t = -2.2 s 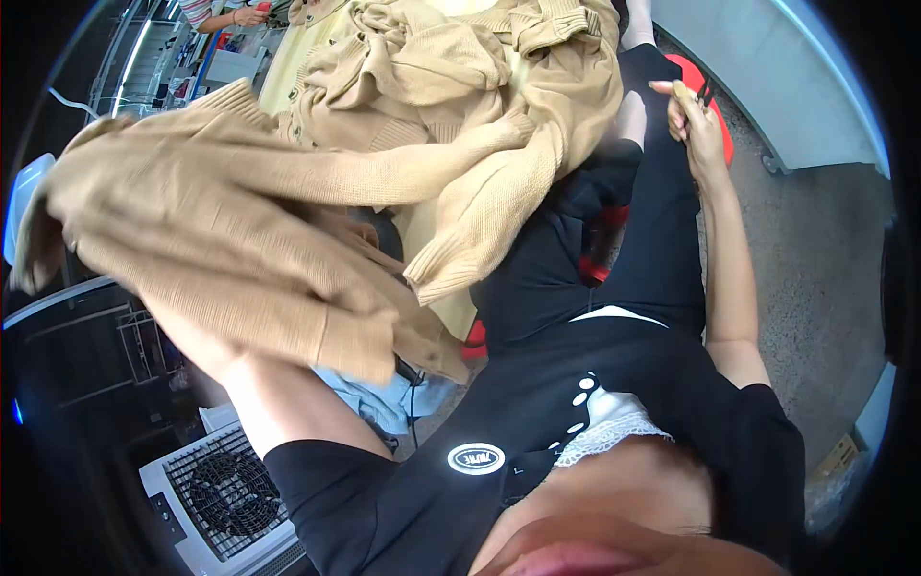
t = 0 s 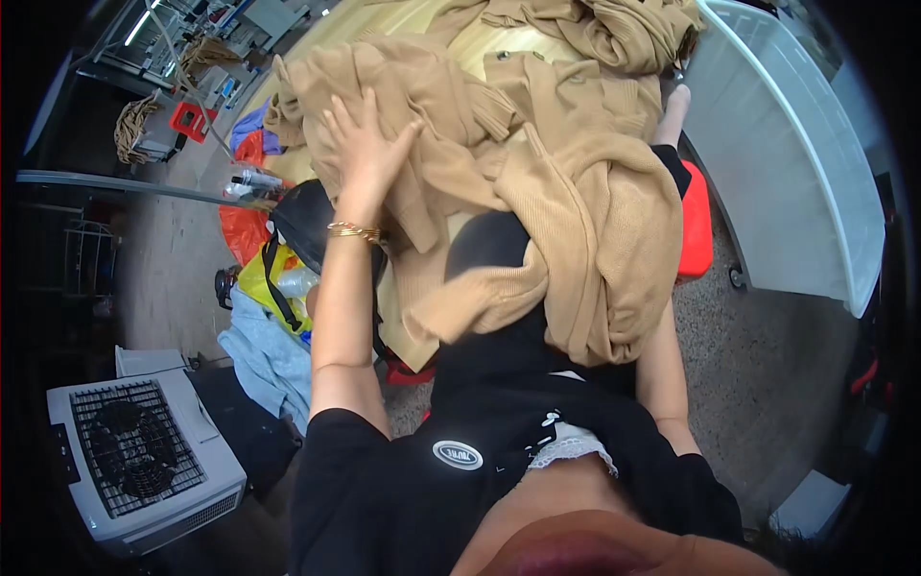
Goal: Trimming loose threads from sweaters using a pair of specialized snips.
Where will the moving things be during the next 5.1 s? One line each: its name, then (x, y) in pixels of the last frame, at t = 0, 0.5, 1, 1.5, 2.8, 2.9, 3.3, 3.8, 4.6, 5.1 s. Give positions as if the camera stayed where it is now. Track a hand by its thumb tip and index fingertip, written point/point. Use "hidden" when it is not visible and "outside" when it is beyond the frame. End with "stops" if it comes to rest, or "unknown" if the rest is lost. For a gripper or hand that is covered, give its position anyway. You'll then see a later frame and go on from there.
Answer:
tan knit cardigan: (403, 122) (395, 94) (395, 103) (367, 93) stops
tan knit cardigan: (590, 230) (588, 205) (545, 202) (595, 232) (565, 115) (529, 118) (516, 236) (496, 247) (509, 256) (515, 259)
metal thread snips: hidden hidden hidden hidden hidden hidden (611, 95) (524, 198) (598, 214) (569, 201)
left hand: (413, 129)/(362, 90) (398, 89)/(362, 62) (407, 72)/(372, 45) (517, 142)/(515, 134) (409, 127)/(436, 107) (334, 149)/(342, 111) (421, 216)/(423, 171) (410, 230)/(382, 176) (485, 219)/(484, 190) (494, 214)/(493, 207)
right hand: (632, 120)/(603, 90) (641, 93)/(611, 56) (567, 112)/(532, 91) (654, 115)/(633, 99) outside outside (588, 87)/(579, 83) (457, 219)/(438, 169) (556, 224)/(550, 224) (540, 205)/(537, 222)

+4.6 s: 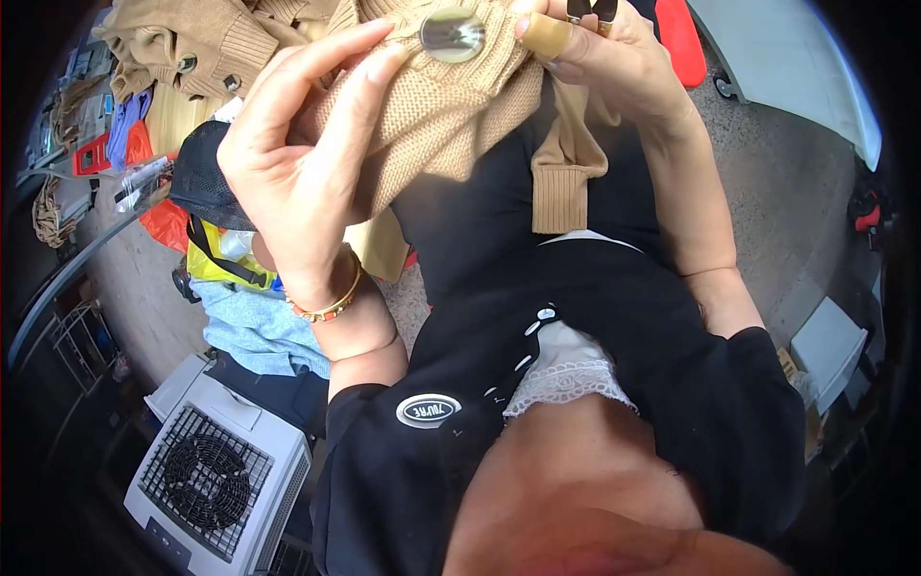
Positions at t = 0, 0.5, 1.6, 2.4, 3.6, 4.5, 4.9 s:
tan knit cardigan: (453, 108) (465, 107) (431, 101) (426, 106) (437, 92) (439, 93) (431, 87)
metal thread snips: (590, 12) outside (443, 13) (446, 35) (457, 0) outside outside
left hand: (385, 69)/(362, 25) (393, 54)/(383, 42) (337, 9)/outside (330, 6)/(321, 5) (342, 7)/outside (340, 5)/(324, 3) (338, 17)/(326, 17)
right hand: (518, 39)/(505, 41) (477, 16)/(481, 43) (462, 38)/outside (483, 68)/outside outside outside outside

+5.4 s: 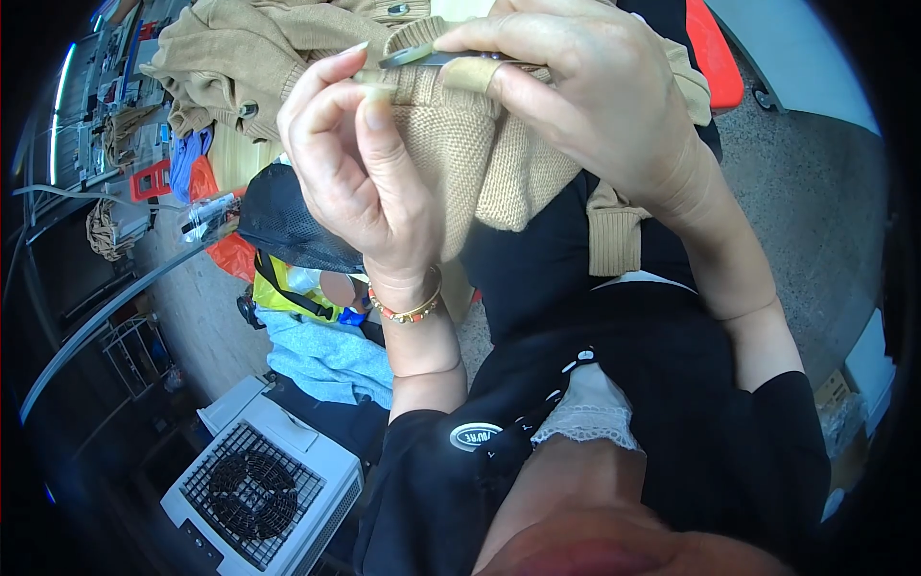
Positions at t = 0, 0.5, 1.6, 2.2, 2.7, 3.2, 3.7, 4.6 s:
tan knit cardigan: (492, 156) (489, 156) (492, 155) (494, 153) (498, 152) (492, 175) (514, 187) (529, 185)
metal thread snips: (458, 59) (481, 57) (485, 57) (498, 58) (506, 59) (526, 77) (746, 54) (658, 79)
left hand: (376, 92)/(366, 77) (398, 88)/(390, 55) (410, 90)/(409, 62) (426, 91)/(423, 66) (431, 94)/(430, 66) (413, 98)/(421, 64) (352, 170)/(390, 148) (464, 154)/(453, 134)
right hand: (467, 66)/(457, 30) (482, 76)/(453, 32) (499, 73)/(479, 29) (516, 80)/(496, 38) (510, 72)/(485, 27) (491, 105)/(479, 62) (702, 85)/(683, 61) (629, 96)/(619, 58)

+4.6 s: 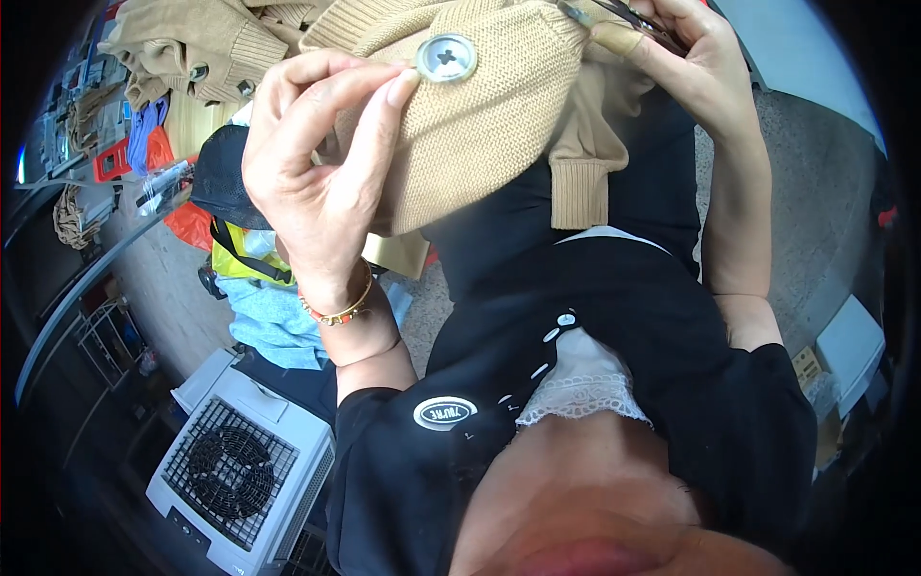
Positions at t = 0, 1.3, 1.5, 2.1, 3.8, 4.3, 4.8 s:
tan knit cardigan: (482, 122) (434, 145) (443, 135) (438, 132) (479, 129) (519, 142) (515, 159)
metal thread snips: (633, 20) (456, 65) (463, 50) (437, 33) hidden (622, 72) (605, 108)
left hand: (407, 89)/(395, 67) (343, 51)/(333, 32) (352, 44)/(330, 27) (334, 42)/(312, 24) (360, 92)/(348, 58) (471, 82)/(466, 60) (467, 58)/(481, 44)
right hand: (599, 35)/outside (509, 89)/(482, 29) (509, 79)/(476, 21) (451, 41)/(398, 6) (701, 5)/outside (606, 113)/(586, 37) (598, 146)/(568, 62)

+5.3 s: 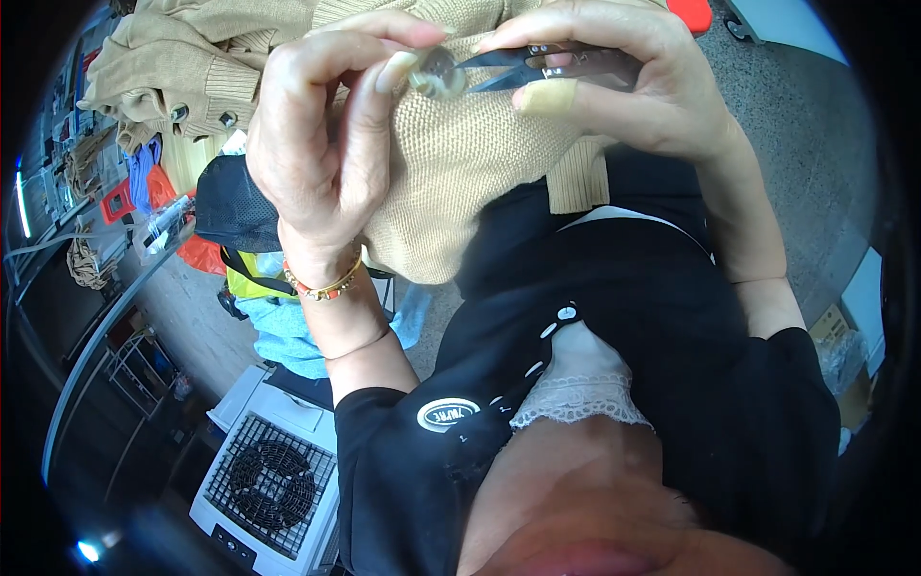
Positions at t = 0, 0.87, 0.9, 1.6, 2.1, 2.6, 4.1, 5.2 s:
tan knit cardigan: (460, 156) (447, 129) (443, 127) (441, 131) (420, 148) (403, 182) (343, 203) (365, 200)
metal thread snips: (532, 66) (452, 23) (447, 20) (439, 16) (516, 1) (405, 122) (256, 145) (284, 115)
left hand: (389, 55)/(385, 40) (344, 26)/(329, 19) (340, 24)/(326, 18) (333, 34)/(310, 30) (249, 168)/(247, 152) (314, 140)/(297, 129) (268, 137)/(255, 130) (261, 123)/(265, 110)
right hand: (537, 121)/(499, 44) (484, 48)/outside (477, 47)/outside (448, 25)/outside (529, 30)/outside (446, 151)/(357, 105) (277, 151)/(245, 115) (307, 115)/(299, 96)

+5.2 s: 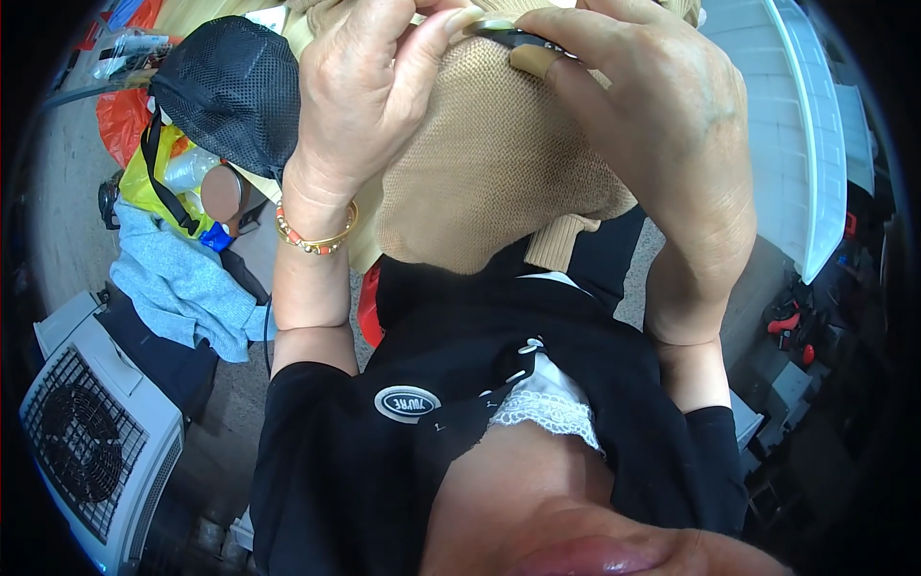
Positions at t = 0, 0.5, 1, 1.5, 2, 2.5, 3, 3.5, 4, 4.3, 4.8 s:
tan knit cardigan: (489, 158) (503, 152) (494, 167) (561, 153) (538, 161) (534, 172) (560, 161) (569, 158) (559, 161) (561, 162) (570, 160)
metal thread snips: (530, 40) (569, 47) (635, 117) (650, 126) (666, 136) (610, 121) (626, 89) (625, 73) (608, 76) (612, 72) (628, 73)
left hand: (442, 13)/(454, 7) (371, 21)/(390, 6) (402, 126)/(385, 92) (507, 66)/(524, 29) (493, 84)/(513, 55) (509, 62)/(511, 50) (514, 41)/(507, 28) (515, 49)/(512, 37) (509, 44)/(498, 29) (510, 45)/(502, 31) (512, 55)/(514, 45)
right hand: (546, 61)/(573, 51) (558, 65)/(560, 28) (601, 134)/(603, 95) (713, 127)/(711, 106) (642, 146)/(654, 92) (630, 144)/(644, 94) (612, 103)/(646, 59) (623, 95)/(657, 51) (619, 106)/(625, 48) (608, 90)/(624, 41) (611, 78)/(646, 40)

